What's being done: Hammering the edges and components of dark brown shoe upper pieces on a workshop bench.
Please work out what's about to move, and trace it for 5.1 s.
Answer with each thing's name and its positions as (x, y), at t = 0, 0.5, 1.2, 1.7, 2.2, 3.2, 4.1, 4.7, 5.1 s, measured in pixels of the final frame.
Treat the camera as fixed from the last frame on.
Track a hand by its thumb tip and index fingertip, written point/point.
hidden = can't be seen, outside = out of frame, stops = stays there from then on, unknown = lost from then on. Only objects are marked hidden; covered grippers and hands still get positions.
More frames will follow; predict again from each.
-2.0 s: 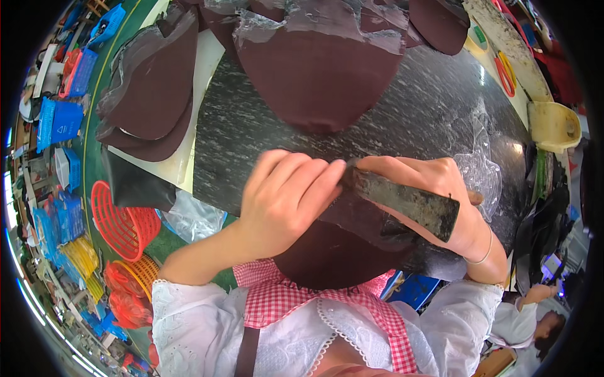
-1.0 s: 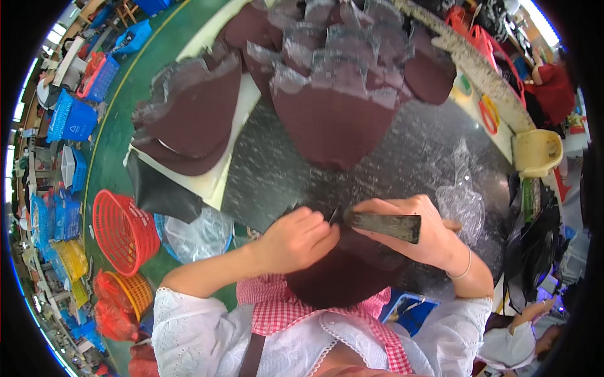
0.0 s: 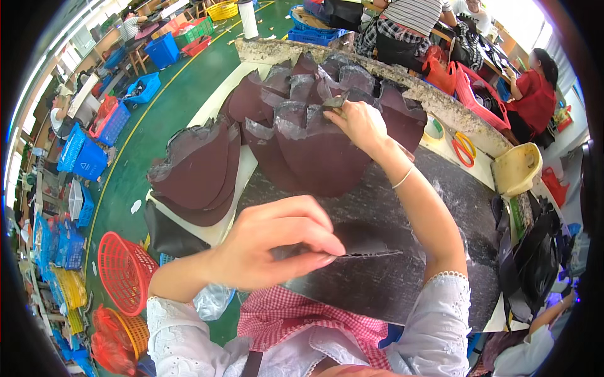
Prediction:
metal cobbler's hammer with wooden handle: (338, 104) (372, 276) (377, 267) (374, 266) (368, 265) (354, 269) (376, 257) (371, 258) (362, 256)
dark brown shoe upper piece: (349, 243) (323, 298) (324, 303) (323, 302) (323, 303) (322, 305) (313, 291) (314, 293) (321, 299)
left hand: (325, 254)/(333, 244) (310, 258)/(329, 236) (314, 262)/(328, 255) (315, 264)/(324, 255) (311, 266)/(319, 254) (293, 274)/(299, 262) (314, 254)/(325, 247) (311, 260)/(321, 242) (309, 269)/(315, 259)
right hand: (327, 115)/(337, 110) (355, 278)/(351, 261) (360, 273)/(355, 245) (355, 271)/(349, 241) (349, 264)/(342, 242) (335, 267)/(324, 245) (359, 261)/(350, 237) (352, 265)/(344, 239) (349, 255)/(340, 233)

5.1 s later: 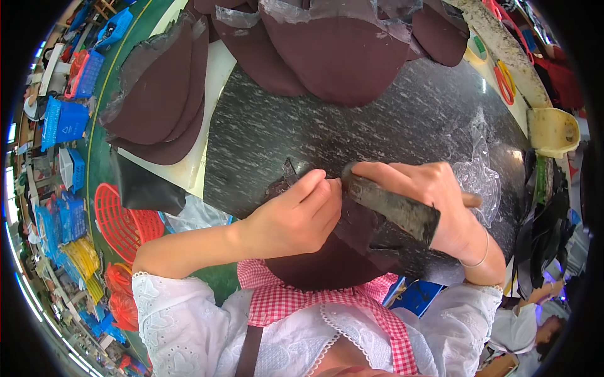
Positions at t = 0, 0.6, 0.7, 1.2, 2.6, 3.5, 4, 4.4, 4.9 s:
metal cobbler's hammer with wooden handle: (394, 205) (402, 182) (455, 136) (397, 3) (427, 149) (407, 226) (405, 226) (403, 229) (391, 224)
dark brown shoe upper piece: (330, 245) (308, 215) (213, 140) (146, 106) stops
dark brown shoe upper piece: (335, 52) (335, 52) (335, 52) (332, 54) (352, 212) (334, 244) stops
left hand: (317, 209)/(324, 196) (253, 192)/(252, 192) (174, 136)/(170, 128) (359, 17)/(358, 3) (374, 186)/(369, 174) (312, 206)/(335, 199) (319, 209)/(334, 203) (316, 212)/(328, 197) (308, 217)/(314, 199)
right hand: (374, 200)/(364, 169) (388, 179)/(379, 151) (419, 129)/(418, 102) (382, 6)/(393, 5) (430, 162)/(429, 121) (383, 235)/(378, 192) (379, 226)/(368, 189) (376, 217)/(366, 186) (364, 218)/(354, 190)

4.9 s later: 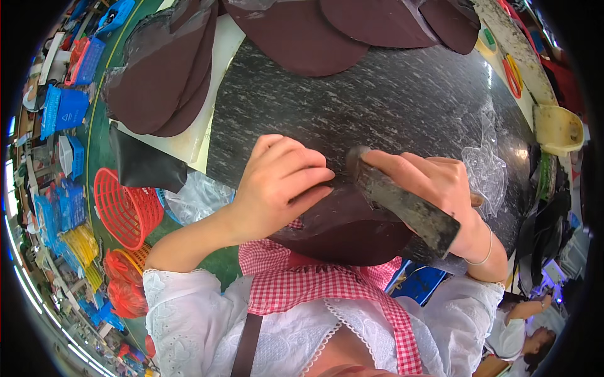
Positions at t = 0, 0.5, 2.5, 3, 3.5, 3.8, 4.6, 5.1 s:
metal cobbler's hammer with wooden handle: (406, 203) (399, 207) (415, 186) (401, 199) (400, 204) (391, 190) (474, 51) (458, 30)
dark brown shoe upper piece: (344, 226) (343, 225) (336, 223) (337, 231) (335, 224) (341, 222) (158, 65) (158, 65)
dark brown shoe upper piece: (376, 19) (376, 19) (376, 19) (376, 19) (376, 19) (376, 19) (376, 19) (418, 197)
left hand: (318, 195)/(326, 175) (310, 199)/(317, 179) (327, 184)/(337, 171) (326, 190)/(337, 178) (327, 183)/(339, 171) (326, 192)/(330, 180) (309, 6)/outside (420, 204)/(448, 173)
right hand: (378, 196)/(370, 165) (373, 201)/(359, 166) (386, 182)/(377, 148) (384, 188)/(372, 157) (386, 200)/(372, 166) (378, 188)/(366, 158) (456, 50)/(463, 48) (443, 34)/(451, 31)

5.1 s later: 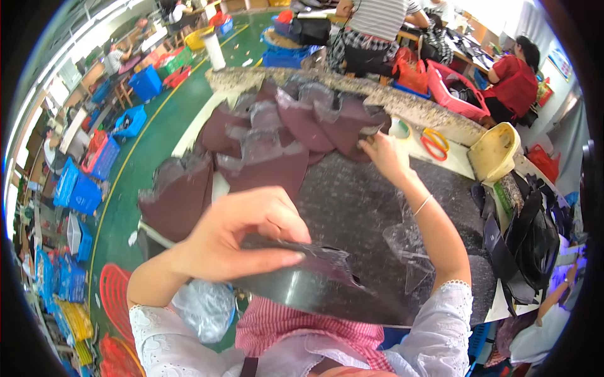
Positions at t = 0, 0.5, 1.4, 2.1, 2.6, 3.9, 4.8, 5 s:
metal cobbler's hammer with wooden handle: (371, 133) (350, 285) (358, 288) (348, 282) (338, 279) (362, 268) (345, 262) (343, 259)
dark brown shoe upper piece: (302, 259) (302, 313) (306, 319) (311, 321) (314, 319) (303, 306) (307, 308) (312, 312)
left hand: (299, 261)/(306, 242) (303, 276)/(313, 260) (296, 280)/(307, 273) (299, 281)/(310, 271) (292, 285)/(300, 274) (297, 262)/(306, 252) (295, 276)/(300, 258) (291, 285)/(297, 270)
right hand: (360, 143)/(368, 136) (334, 290)/(330, 274) (341, 293)/(332, 261) (337, 282)/(323, 255) (327, 276)/(313, 256) (344, 275)/(331, 255) (326, 265)/(318, 246) (328, 261)/(317, 242)

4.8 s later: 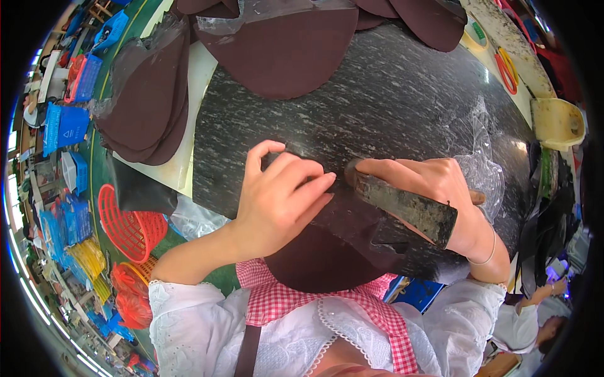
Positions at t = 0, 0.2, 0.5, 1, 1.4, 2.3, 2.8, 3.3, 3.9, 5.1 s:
metal cobbler's hammer with wooden handle: (404, 205) (403, 200) (394, 210) (464, 116) outside (433, 172) (412, 248) (405, 230) (403, 223) (390, 207)
dark brown shoe upper piece: (328, 240) (333, 245) (330, 248) (191, 117) (154, 108) stops
dark brown shoe upper piece: (281, 49) (281, 49) (281, 49) (281, 49) (296, 45) (321, 250) (324, 256) (325, 255) (328, 256) (330, 255)
left hand: (319, 200)/(332, 179) (313, 214)/(325, 195) (316, 215)/(324, 202) (152, 114)/(149, 105) (284, 0)/outside (329, 192)/(344, 175) (315, 207)/(344, 195) (324, 198)/(338, 189) (317, 203)/(332, 189) (296, 209)/(305, 196)
right hand: (374, 202)/(367, 171) (378, 196)/(367, 166) (373, 199)/(360, 170) (416, 115)/(417, 79) outside (384, 179)/(377, 151) (394, 241)/(386, 203) (378, 232)/(373, 187) (377, 216)/(369, 179) (369, 205)/(354, 174)

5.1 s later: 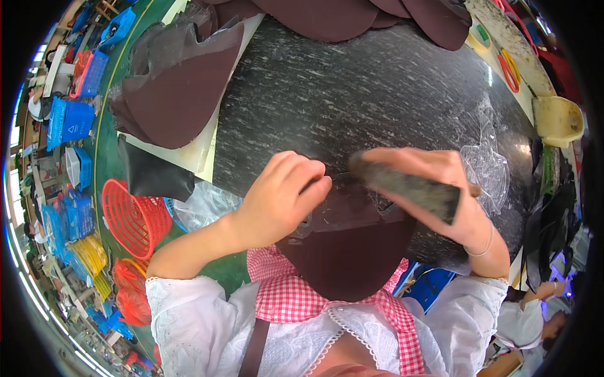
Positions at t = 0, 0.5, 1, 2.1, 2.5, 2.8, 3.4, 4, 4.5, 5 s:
metal cobbler's hammer with wooden handle: (408, 188) (443, 187) (424, 184) (410, 176) (412, 149) (407, 164) (462, 224) (470, 177) (416, 35) (437, 229)
dark brown shoe upper piece: (347, 240) (339, 226) (341, 228) (349, 230) (337, 221) (327, 213) (329, 203) (334, 209) (166, 77) (166, 77)
dark brown shoe upper piece: (441, 22) (441, 22) (441, 22) (441, 22) (441, 22) (441, 22) (441, 22) (441, 22) (441, 22) (426, 151)
left hand: (314, 195)/(324, 181) (347, 167)/(360, 157) (337, 171)/(350, 160) (337, 191)/(343, 178) (332, 191)/(341, 182) (328, 179)/(339, 174) (320, 183)/(352, 179) (318, 192)/(321, 153) outside (419, 72)/(403, 62)
right hand: (388, 188)/(374, 157) (407, 186)/(400, 153) (397, 181)/(387, 150) (389, 176)/(377, 145) (380, 165)/(394, 154) (399, 160)/(409, 152) (451, 220)/(460, 211) (459, 173)/(467, 166) (422, 41)/(424, 30) (440, 225)/(442, 202)

